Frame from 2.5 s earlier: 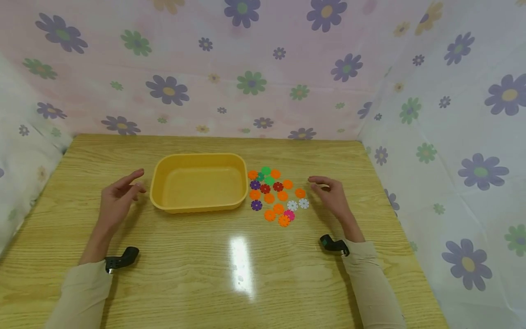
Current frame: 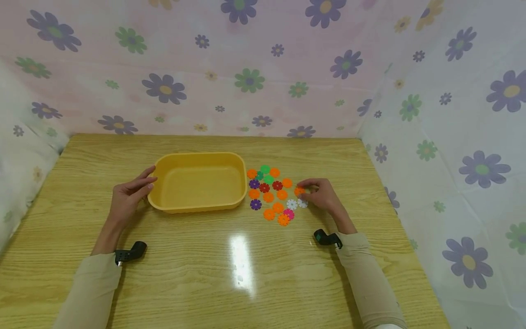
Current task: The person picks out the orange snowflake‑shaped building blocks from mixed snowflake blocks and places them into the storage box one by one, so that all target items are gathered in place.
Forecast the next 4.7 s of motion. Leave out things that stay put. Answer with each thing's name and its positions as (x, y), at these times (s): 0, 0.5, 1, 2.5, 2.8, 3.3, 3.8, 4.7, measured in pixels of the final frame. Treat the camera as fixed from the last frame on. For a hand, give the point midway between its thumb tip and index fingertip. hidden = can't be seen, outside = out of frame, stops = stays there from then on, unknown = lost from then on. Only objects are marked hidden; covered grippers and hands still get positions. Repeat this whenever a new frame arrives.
orange snowflake block: (299, 192) (299, 192) (299, 192) (262, 201) (253, 203) (244, 201) (239, 193) (220, 181)
right hand: (303, 191) (303, 194) (303, 193) (266, 202) (260, 203) (251, 203) (245, 195) (226, 183)

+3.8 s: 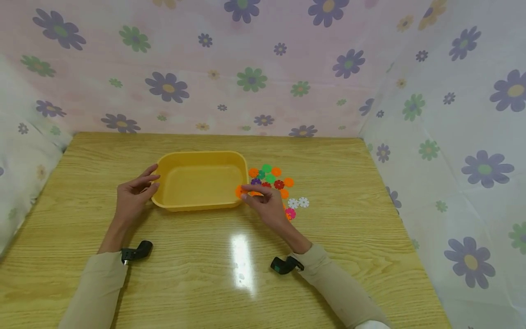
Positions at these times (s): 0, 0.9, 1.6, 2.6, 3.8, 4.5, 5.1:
orange snowflake block: (241, 192) (222, 180) (213, 178) (197, 188) (181, 177) stops
right hand: (247, 193) (228, 181) (216, 177) (202, 188) (185, 177) (184, 173) (181, 175)

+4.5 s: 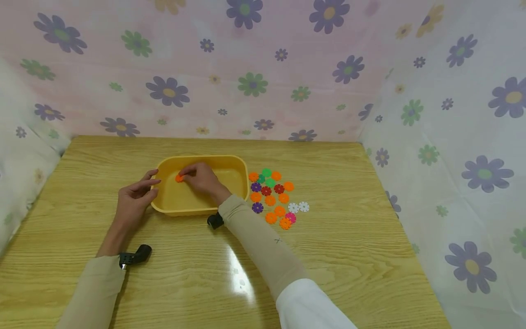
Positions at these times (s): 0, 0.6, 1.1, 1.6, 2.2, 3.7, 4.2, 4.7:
right hand: (184, 177) (181, 178) (181, 179) (182, 179) (180, 170) (293, 183) stops

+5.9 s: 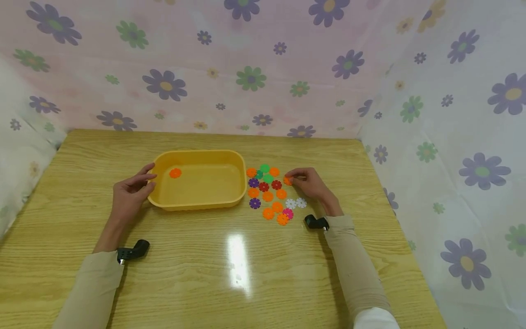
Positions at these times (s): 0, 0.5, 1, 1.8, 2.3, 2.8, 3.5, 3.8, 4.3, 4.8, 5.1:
orange snowflake block: (288, 180) (285, 182) (274, 178) (240, 187) (231, 190) (226, 190) (221, 182) (218, 179) (211, 181) (208, 183) (204, 185)
right hand: (294, 178) (289, 180) (278, 178) (247, 190) (237, 192) (231, 193) (224, 183) (220, 179) (213, 181) (211, 183) (208, 185)

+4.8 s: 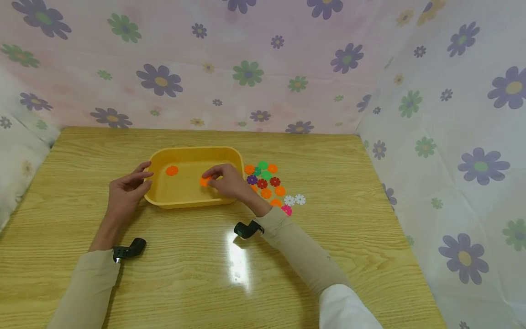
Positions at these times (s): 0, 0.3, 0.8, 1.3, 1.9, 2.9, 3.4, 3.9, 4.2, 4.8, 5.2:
orange snowflake block: (205, 181) (201, 182) (197, 184) (189, 177) (182, 170) stops
right hand: (209, 181) (206, 183) (202, 185) (192, 178) (186, 170) (184, 171) (184, 171) (184, 172) (185, 171) (182, 157) (189, 144)

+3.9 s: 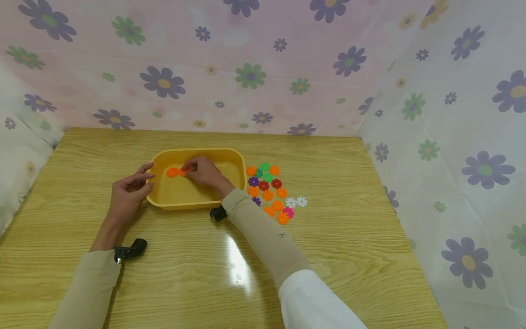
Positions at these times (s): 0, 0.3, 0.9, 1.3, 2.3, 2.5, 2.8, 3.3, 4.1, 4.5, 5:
right hand: (186, 173) (187, 172) (184, 159) (191, 146) (273, 157) (279, 171) (286, 185) (285, 192) stops

